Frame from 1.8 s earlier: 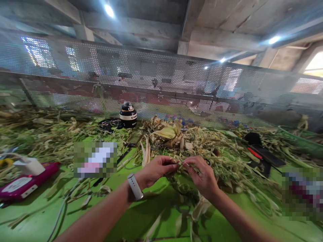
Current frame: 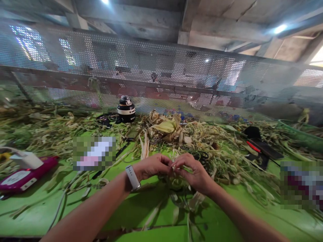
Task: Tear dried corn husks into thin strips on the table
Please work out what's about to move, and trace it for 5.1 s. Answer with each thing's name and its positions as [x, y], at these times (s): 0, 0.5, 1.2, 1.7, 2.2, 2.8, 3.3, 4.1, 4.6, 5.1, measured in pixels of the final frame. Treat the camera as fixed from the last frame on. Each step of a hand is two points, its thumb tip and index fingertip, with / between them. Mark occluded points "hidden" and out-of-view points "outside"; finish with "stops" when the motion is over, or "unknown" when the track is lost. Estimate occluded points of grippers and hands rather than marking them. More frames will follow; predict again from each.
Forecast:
dried corn husk bunch with thin strips: [172, 169] [174, 171] [174, 174] [174, 172] [172, 182] [168, 185] [169, 186] [167, 182] [168, 181] [178, 156]
left hand: [175, 176]/[174, 174] [177, 170]/[179, 169] [177, 176]/[178, 177] [177, 172]/[176, 173] [176, 182]/[175, 181] [174, 186]/[174, 185] [172, 188]/[174, 186] [170, 182]/[172, 181] [171, 176]/[172, 178] [173, 152]/[171, 162]
right hand: [175, 170]/[175, 171] [182, 161]/[186, 155] [181, 165]/[186, 162] [184, 163]/[184, 160] [180, 200]/[175, 167] [175, 187]/[171, 185] [175, 186]/[175, 187] [178, 179]/[172, 181] [179, 177]/[176, 181] [187, 153]/[187, 156]

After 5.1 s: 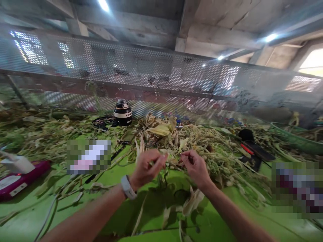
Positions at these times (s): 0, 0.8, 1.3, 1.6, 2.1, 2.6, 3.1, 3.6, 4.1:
left hand: [166, 154]/[164, 165] [170, 159]/[169, 159] [177, 162]/[179, 163] [175, 160]/[179, 162] [172, 160]/[175, 158] [172, 159]/[174, 158] [178, 165]/[179, 165] [176, 162]/[177, 168] [176, 163]/[177, 167]
right hand: [181, 155]/[181, 159] [173, 164]/[172, 166] [175, 161]/[174, 162] [173, 164]/[169, 163] [172, 164]/[169, 163] [176, 162]/[175, 163] [174, 162]/[173, 162] [177, 162]/[174, 160] [175, 164]/[176, 165]

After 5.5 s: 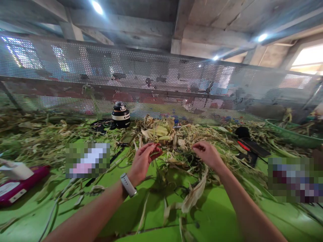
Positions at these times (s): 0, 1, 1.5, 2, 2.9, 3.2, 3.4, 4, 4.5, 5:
dried corn husk bunch with thin strips: [161, 143] [169, 145] [175, 158] [175, 159] [158, 138] [149, 133] [138, 127] [172, 154] [168, 148] [170, 155]
left hand: [157, 146]/[157, 146] [158, 145]/[160, 146] [171, 161]/[170, 160] [173, 164]/[171, 163] [155, 145]/[153, 144] [151, 141]/[149, 140] [141, 133]/[140, 133] [171, 161]/[171, 159] [164, 153]/[165, 153] [167, 157]/[167, 159]
right hand: [194, 148]/[192, 149] [188, 154]/[190, 156] [178, 165]/[178, 169] [179, 171]/[178, 174] [205, 140]/[207, 143] [208, 140]/[210, 142] [204, 139]/[205, 139] [179, 157]/[178, 154] [201, 141]/[203, 141] [184, 153]/[179, 150]

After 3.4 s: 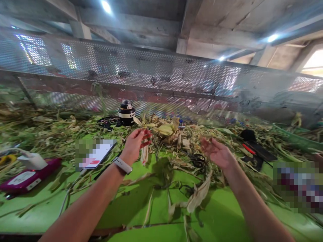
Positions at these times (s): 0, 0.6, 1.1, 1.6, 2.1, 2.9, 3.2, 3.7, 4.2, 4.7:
dried corn husk bunch with thin strips: [145, 126] [178, 154] [173, 148] [176, 154] [172, 152] [175, 161] [176, 159] stops
left hand: [147, 132]/[147, 131] [177, 160]/[176, 158] [170, 152]/[171, 152] [173, 156]/[173, 158] [171, 152]/[170, 155] [178, 163]/[175, 169] [178, 161]/[174, 167] [177, 160]/[176, 165] [178, 157]/[173, 166] [177, 161]/[172, 168]
right hand: [209, 140]/[211, 140] [185, 157]/[184, 154] [206, 142]/[208, 142] [189, 153]/[185, 150] [184, 160]/[185, 165] [179, 166]/[172, 159] [179, 163]/[173, 158] [180, 158]/[178, 157] [177, 160]/[176, 157] [178, 160]/[176, 156]

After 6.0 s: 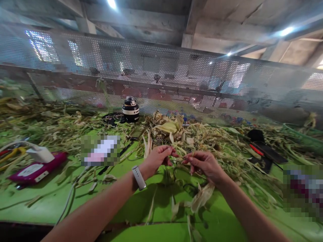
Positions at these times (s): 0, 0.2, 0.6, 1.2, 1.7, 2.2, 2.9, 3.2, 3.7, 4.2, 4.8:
dried corn husk bunch with thin strips: [177, 153] [178, 155] [180, 153] [176, 147] [174, 144] [198, 191] [169, 141] [160, 133] [174, 143] [162, 130] [176, 148]
left hand: [175, 149]/[175, 153] [179, 153]/[178, 158] [181, 153]/[176, 159] [176, 149]/[173, 155] [170, 147]/[171, 152] [188, 188]/[186, 199] [165, 142]/[163, 148] [160, 135]/[158, 139] [173, 146]/[172, 150] [162, 134]/[161, 137] [175, 149]/[172, 155]
right hand: [187, 159]/[184, 159] [188, 157]/[184, 157] [189, 155]/[187, 155] [182, 160]/[179, 155] [195, 152]/[195, 156] [198, 156]/[199, 159] [187, 162]/[183, 163] [205, 149]/[203, 147] [176, 162]/[174, 147] [214, 145]/[212, 144] [180, 157]/[177, 161]

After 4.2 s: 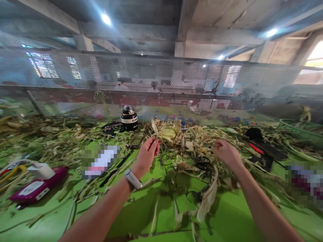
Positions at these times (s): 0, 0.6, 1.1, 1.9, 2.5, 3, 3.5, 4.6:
dried corn husk bunch with thin strips: [160, 136] [175, 153] [181, 162] [164, 142] [173, 151] [174, 160] [181, 162] [161, 139]
left hand: [160, 141]/[159, 144] [174, 154]/[172, 161] unknown
right hand: [213, 147]/[211, 146] [179, 162]/[177, 166] [192, 162]/[187, 161] [188, 164]/[186, 170] [174, 168]/[171, 156] [177, 165]/[176, 171] [186, 158]/[184, 162] [192, 165]/[189, 165]

